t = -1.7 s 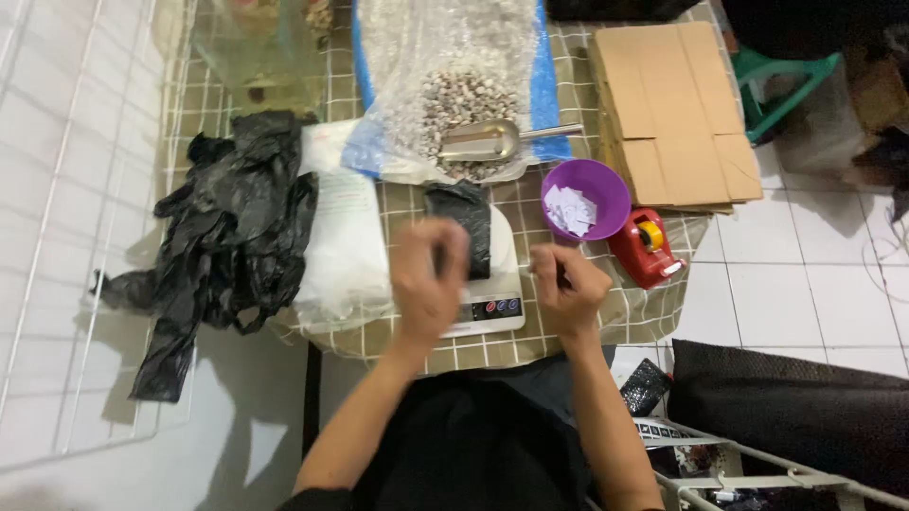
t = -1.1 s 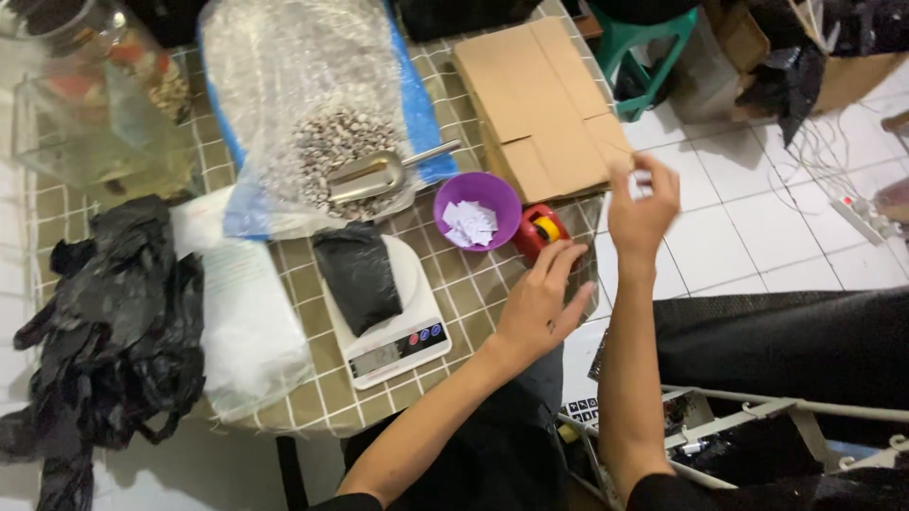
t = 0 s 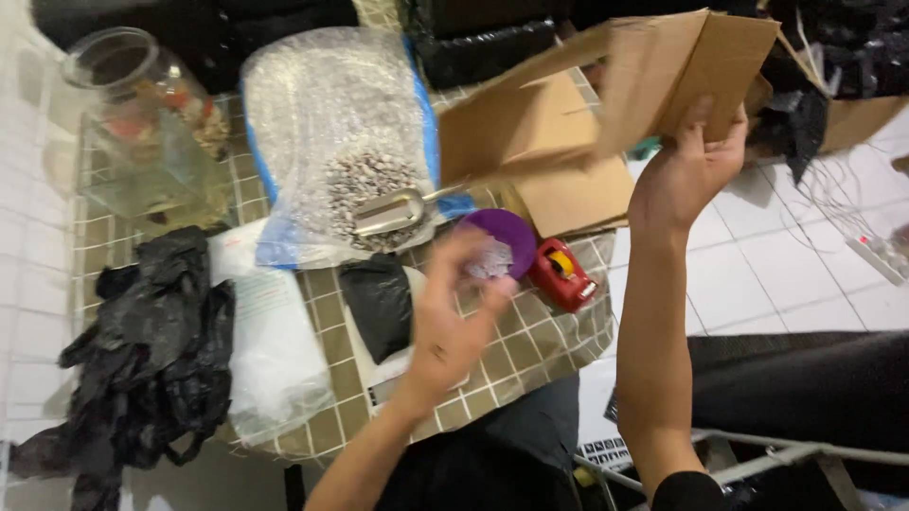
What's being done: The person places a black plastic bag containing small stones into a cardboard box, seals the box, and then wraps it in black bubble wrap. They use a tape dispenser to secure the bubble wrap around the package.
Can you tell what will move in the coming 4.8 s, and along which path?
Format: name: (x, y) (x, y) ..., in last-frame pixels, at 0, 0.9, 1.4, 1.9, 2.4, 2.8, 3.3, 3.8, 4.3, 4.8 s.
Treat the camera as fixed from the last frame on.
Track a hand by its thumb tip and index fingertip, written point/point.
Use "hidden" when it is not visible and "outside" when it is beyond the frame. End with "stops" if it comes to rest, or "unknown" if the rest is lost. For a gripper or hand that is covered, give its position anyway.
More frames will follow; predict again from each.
brown cardboard box: (604, 97) (330, 182) (382, 183) (382, 193) (369, 200) (371, 197) (393, 186) (384, 171) (373, 169) (367, 191)
left hand: (509, 289)/(487, 242) (166, 229)/(215, 161) (242, 226)/(292, 186) (314, 210)/(276, 168) (278, 219)/(255, 170) (287, 211)/(248, 168) (271, 211)/(269, 175) (310, 255)/(275, 168) (258, 216)/(281, 199) (285, 222)/(232, 181)
right hand: (707, 101)/(717, 80) (437, 153)/(442, 138) (460, 143)/(454, 159) (463, 151)/(438, 138) (461, 182)/(426, 165) (430, 207)/(421, 140) (429, 190)/(436, 152) (441, 180)/(409, 151) (482, 160)/(428, 145) (417, 209)/(424, 134)

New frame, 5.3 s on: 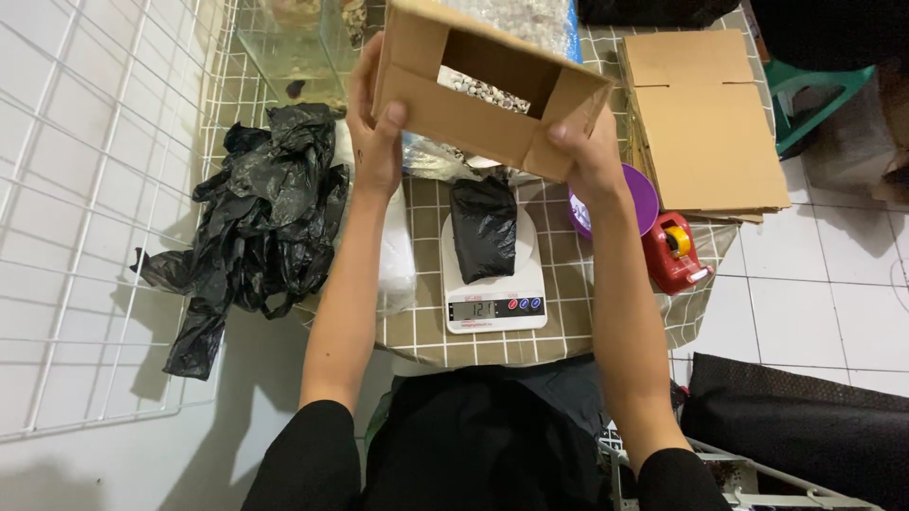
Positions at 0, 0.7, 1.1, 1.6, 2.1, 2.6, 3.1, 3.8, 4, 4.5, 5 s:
brown cardboard box: (487, 91) (456, 100) (378, 179) (378, 227) (378, 226) (370, 228) (370, 226) (381, 190) (371, 155) (400, 240) (414, 247)
left hand: (404, 113)/(381, 41) (347, 102)/(347, 59) (282, 112)/(287, 145) (382, 198)/(354, 125) (356, 167)/(352, 137) (338, 137)/(348, 135) (364, 169)/(361, 166) (323, 142)/(272, 76) (272, 180)/(278, 96) (413, 318)/(352, 295) (335, 338)/(339, 306)
right hand: (553, 132)/(553, 84) (530, 141)/(539, 134) (428, 251)/(441, 240) (405, 289)/(416, 207) (412, 285)/(390, 217) (386, 327)/(377, 237) (378, 310)/(378, 240) (420, 250)/(449, 218) (431, 232)/(470, 175) (429, 333)/(458, 247) (468, 302)/(500, 275)

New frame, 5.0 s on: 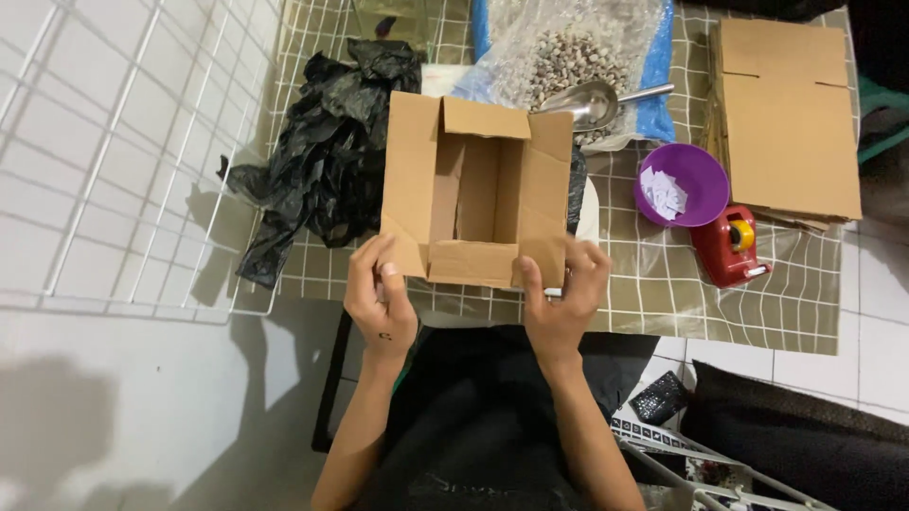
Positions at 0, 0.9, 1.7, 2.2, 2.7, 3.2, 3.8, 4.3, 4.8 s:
brown cardboard box: (477, 190) (452, 192) (467, 196) (465, 186) (465, 194) (470, 180) (460, 185) (457, 183) (449, 185)
small black plastic packet of stones: (575, 189) (575, 189) (575, 189) (575, 189) (575, 189) (575, 189) (575, 189) (550, 188) (562, 142)
left hand: (384, 265)/(390, 235) (399, 253)/(406, 225) (441, 287)/(419, 233) (455, 210)/(462, 147) (449, 154)/(457, 102) (493, 233)/(515, 158) (517, 291)/(523, 228) (516, 285)/(520, 224) (525, 317)/(515, 227)
right hand: (518, 258)/(557, 236) (476, 283)/(491, 259) (479, 282)/(488, 270) (477, 274)/(487, 271) (490, 284)/(492, 274) (480, 286)/(489, 273) (550, 198)/(581, 135) (537, 198)/(555, 158) (584, 155)/(602, 102)

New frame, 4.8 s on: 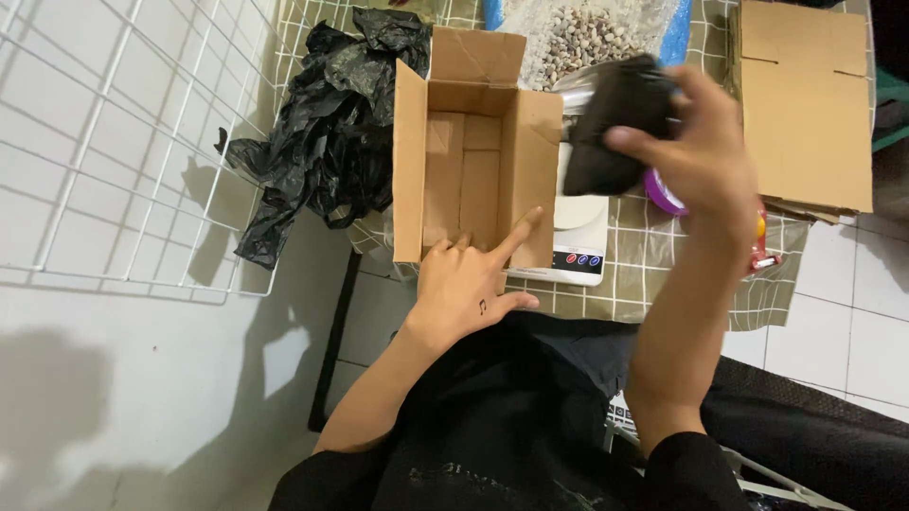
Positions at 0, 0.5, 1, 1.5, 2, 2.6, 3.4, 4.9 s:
brown cardboard box: (472, 163) (472, 155) (479, 159) (491, 162) (505, 165) (505, 165) (505, 165) (501, 192)
small black plastic packet of stones: (619, 125) (463, 175) (467, 177) stops
small white paper label: hidden hidden hidden hidden hidden hidden (693, 201) (483, 195)
left hand: (539, 304)/(535, 210) (534, 298)/(503, 273) (545, 299)/(529, 219) (541, 303)/(519, 240) (679, 292)/(677, 205) (681, 263)/(705, 172) (705, 251)/(709, 193) (405, 264)/(419, 154)
right hand: (615, 137)/(640, 79) (466, 184)/(489, 135) (505, 179)/(479, 141) (482, 185)/(480, 164) (688, 200)/(695, 176) (698, 185)/(696, 186) (679, 201)/(692, 198) (550, 493)/(526, 464)

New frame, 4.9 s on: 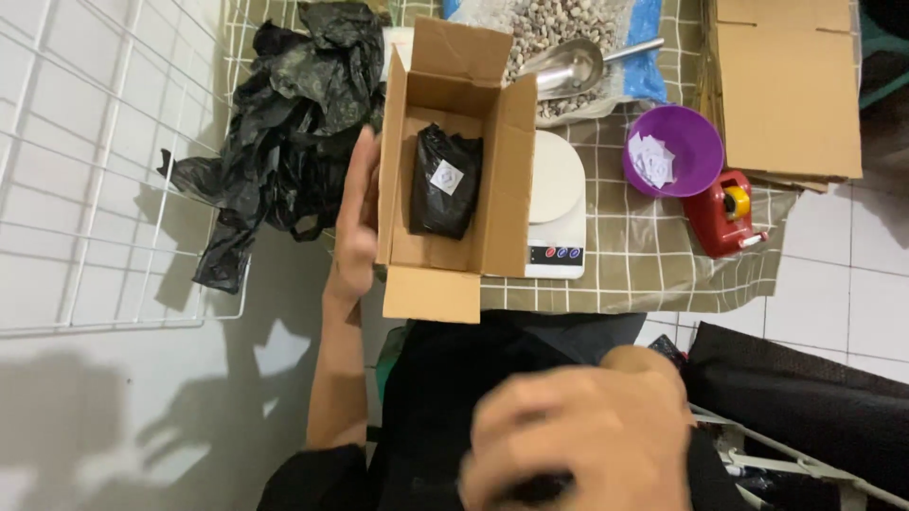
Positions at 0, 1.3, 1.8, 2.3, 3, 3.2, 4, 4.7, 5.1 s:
brown cardboard box: (454, 173) (431, 168) (431, 165) (412, 158) (563, 152) (568, 156) outside (540, 6) outside
small black plastic packet of stones: (445, 182) (445, 182) (445, 182) (418, 153) (531, 155) (560, 156) outside hidden hidden
small white paper label: (446, 177) (446, 177) (446, 177) (430, 162) hidden hidden hidden hidden hidden
left hand: (361, 251)/(370, 140) (448, 259)/(378, 185) (441, 246)/(372, 209) (366, 241)/(334, 198) (405, 73)/(468, 85) (499, 108)/(487, 80) outside outside outside
right hand: (505, 457)/(478, 431) (461, 173)/(474, 158) (468, 143)/(470, 115) (507, 119)/(499, 105) (618, 232)/(638, 183) (585, 241)/(636, 196) (550, 54)/(596, 30) (525, 67)/outside (535, 57)/outside

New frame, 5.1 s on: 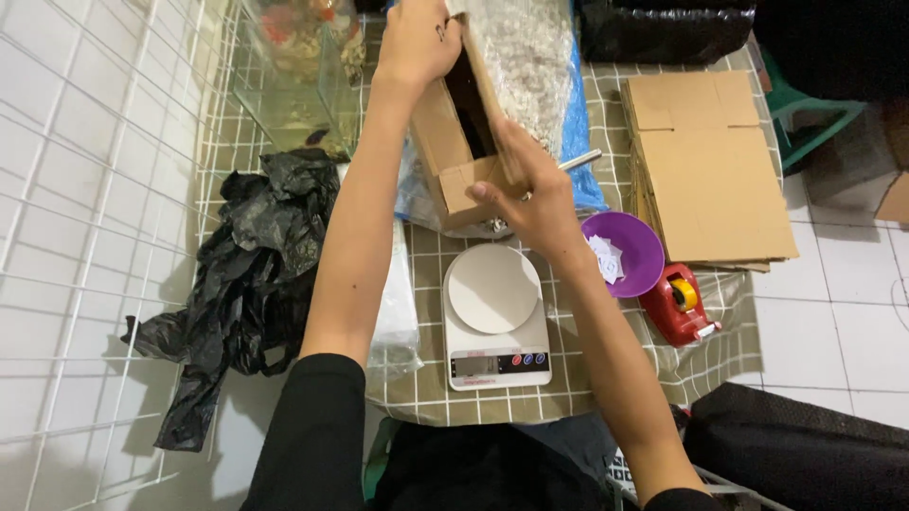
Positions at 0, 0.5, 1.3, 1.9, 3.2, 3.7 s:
brown cardboard box: (464, 125) (455, 122) (431, 164) (338, 299) hidden hidden
left hand: (451, 22)/(440, 24) (452, 20)/(450, 21) (381, 89)/(379, 96) (306, 276)/(289, 231) outside outside
right hand: (472, 192)/(499, 119) (465, 200)/(483, 148) (448, 259)/(447, 181) (381, 423)/(367, 334) outside outside

